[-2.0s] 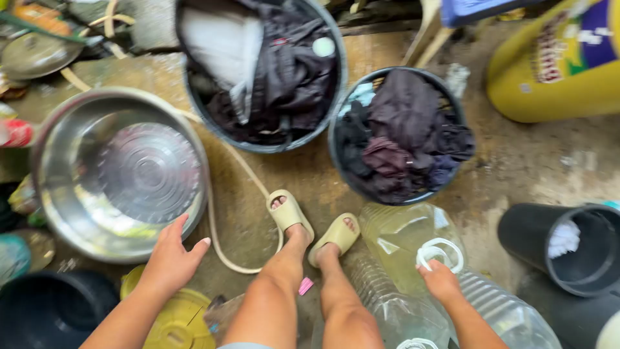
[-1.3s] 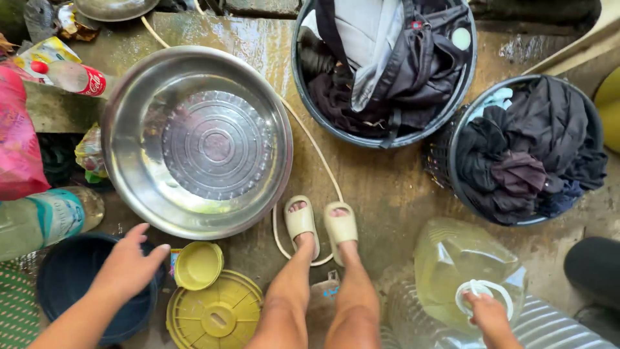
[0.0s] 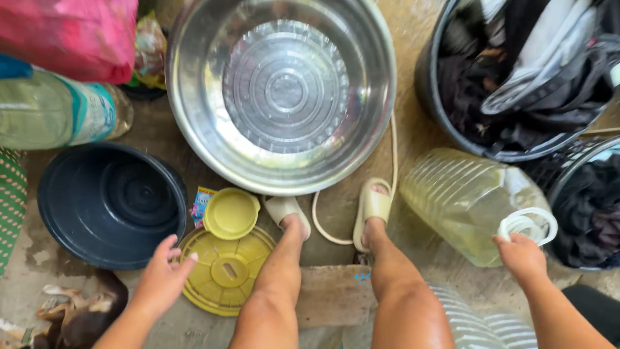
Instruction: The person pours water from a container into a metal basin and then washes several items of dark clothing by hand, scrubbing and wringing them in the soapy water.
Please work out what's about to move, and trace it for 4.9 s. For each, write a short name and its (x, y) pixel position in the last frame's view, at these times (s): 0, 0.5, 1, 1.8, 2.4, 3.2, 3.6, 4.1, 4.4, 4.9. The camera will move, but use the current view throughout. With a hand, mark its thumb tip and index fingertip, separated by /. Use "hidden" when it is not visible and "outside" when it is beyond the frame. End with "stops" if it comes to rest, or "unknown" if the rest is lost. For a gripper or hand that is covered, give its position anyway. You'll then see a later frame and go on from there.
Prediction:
large clear ribbed plastic water jug: (473, 207) (480, 225) (487, 224) (500, 221) (453, 184) (422, 181) (428, 184) (437, 164) (432, 158) (420, 161)
large round metal basin: (281, 85) (281, 85) (266, 112) (267, 116) stops
left hand: (196, 257)/(174, 237) (305, 167)/(298, 153) (349, 188)/(348, 173) (549, 252)/(568, 217) (451, 186)/(466, 150) (378, 125)/(376, 128) (342, 122)/(346, 124) (320, 109)/(319, 108) (312, 112)/(298, 105) (309, 105)/(275, 117)
right hand: (494, 237)/(502, 241) (498, 258)/(518, 266) unknown

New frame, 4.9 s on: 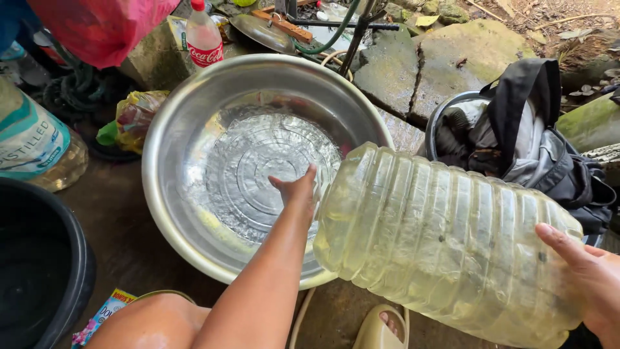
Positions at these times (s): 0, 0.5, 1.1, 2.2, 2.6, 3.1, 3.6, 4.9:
large clear ribbed plastic water jug: (444, 242) (445, 241) (454, 240) (472, 224) (465, 224) (433, 214) (435, 212) (440, 210)
left hand: (315, 169)/(270, 180) (317, 177)/(269, 181) (322, 176)/(279, 177) (328, 170)/(289, 174) (323, 172)/(287, 175) (320, 161)/(279, 172) (325, 162)/(283, 170) (325, 163)/(285, 166)
right hand: (543, 230)/(532, 242) (543, 230)/(534, 241) (568, 230)/(565, 244) (565, 207)/(548, 225) (558, 201)/(555, 215) (543, 196)/(549, 218) (549, 197)/(547, 213) (551, 195)/(552, 211)

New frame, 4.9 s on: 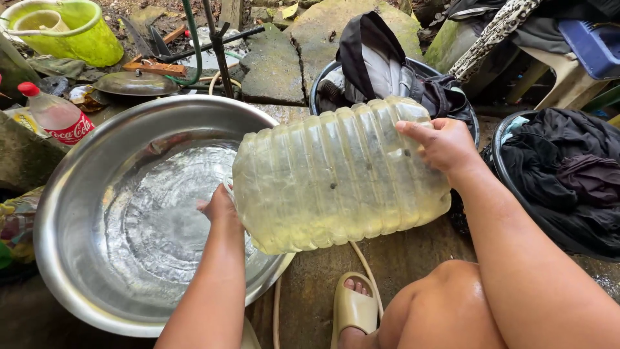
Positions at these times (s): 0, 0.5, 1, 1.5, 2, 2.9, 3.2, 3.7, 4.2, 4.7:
left hand: (231, 184)/(200, 203) (229, 182)/(199, 204) (228, 186)/(199, 205) (228, 185)/(200, 205) (221, 185)/(209, 198) (201, 196)/(219, 193) (203, 196)/(221, 194) (204, 194)/(221, 194) (207, 193)/(221, 195) (216, 186)/(219, 193)
right hand: (399, 125)/(412, 136) (401, 125)/(414, 136) (403, 125)/(416, 136) (404, 125)/(416, 137) (403, 124)/(415, 135) (403, 123)/(415, 135) (402, 123)/(415, 135) (403, 122)/(415, 135) (403, 122)/(417, 135) (401, 120)/(421, 123)

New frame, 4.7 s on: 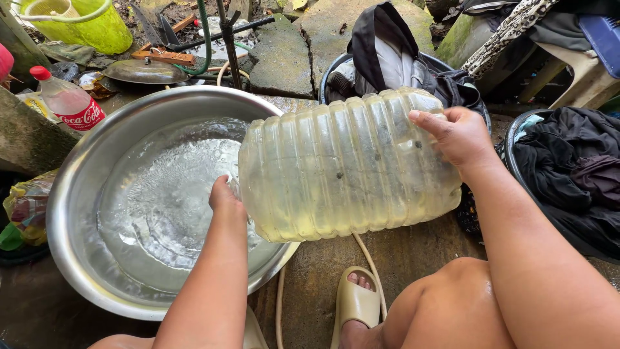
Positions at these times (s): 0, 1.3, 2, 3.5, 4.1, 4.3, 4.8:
large clear ribbed plastic water jug: (347, 166) (350, 168) (358, 182) (505, 279) stops
left hand: (225, 177)/(227, 184) (232, 176)/(217, 190) (238, 161)/(234, 164) (368, 188)/(357, 180) (245, 231)/(256, 236) (330, 212)/(339, 206) (301, 236)/(295, 208)
right hand: (412, 115)/(432, 119) (379, 130)/(395, 78) (456, 154)/(445, 181) (618, 262)/(593, 260) (328, 216)/(328, 223) (327, 200)/(323, 203) (344, 147)/(354, 147)

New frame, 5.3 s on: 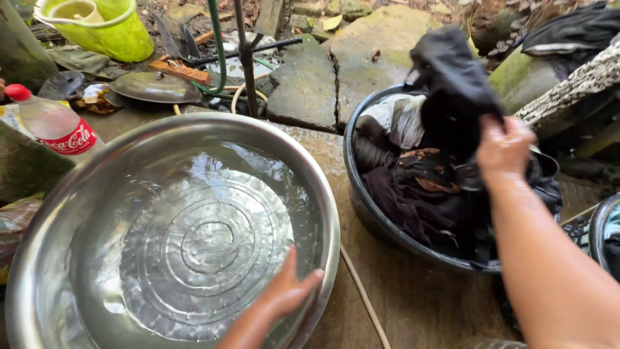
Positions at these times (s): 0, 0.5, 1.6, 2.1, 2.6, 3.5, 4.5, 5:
black bag with gray lining and strap: (470, 111) (353, 76) (194, 234) (202, 248) (206, 247) (192, 241) (209, 269) (228, 285)
left hand: (321, 272)/(289, 245) (136, 157)/(180, 136) (202, 262)/(171, 241) (204, 302)/(204, 267) (227, 269)/(208, 249) (221, 263)/(202, 249) (213, 232)/(193, 205) (225, 262)/(221, 246)
right hand: (488, 117)/(495, 123) (391, 78)/(406, 63) (216, 269)/(221, 230) (226, 257)/(215, 235) (230, 283)/(235, 244) (242, 253)/(251, 227) (258, 268)/(261, 258) (272, 282)/(268, 255)

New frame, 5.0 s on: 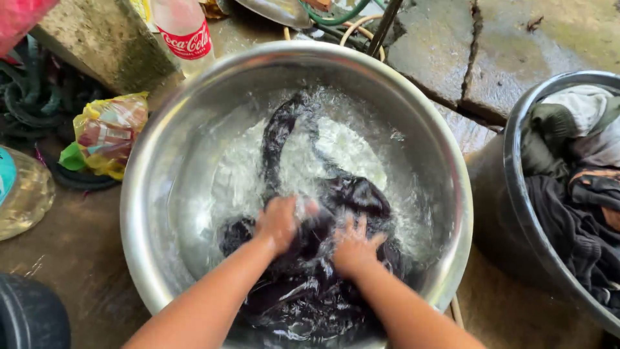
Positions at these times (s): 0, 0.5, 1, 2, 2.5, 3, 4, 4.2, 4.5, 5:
black bag with gray lining and strap: (310, 247) (296, 248) (313, 254) hidden (567, 18) (328, 148) outside outside outside hidden
left hand: (299, 218)/(293, 198) (289, 236)/(278, 210) (287, 231)/(281, 232) (381, 178)/(262, 106) (283, 52)/(300, 32) outside outside outside outside (223, 198)/(212, 186)
right hand: (336, 250)/(337, 222) (315, 275)/(325, 246) (348, 252)/(349, 226) unknown

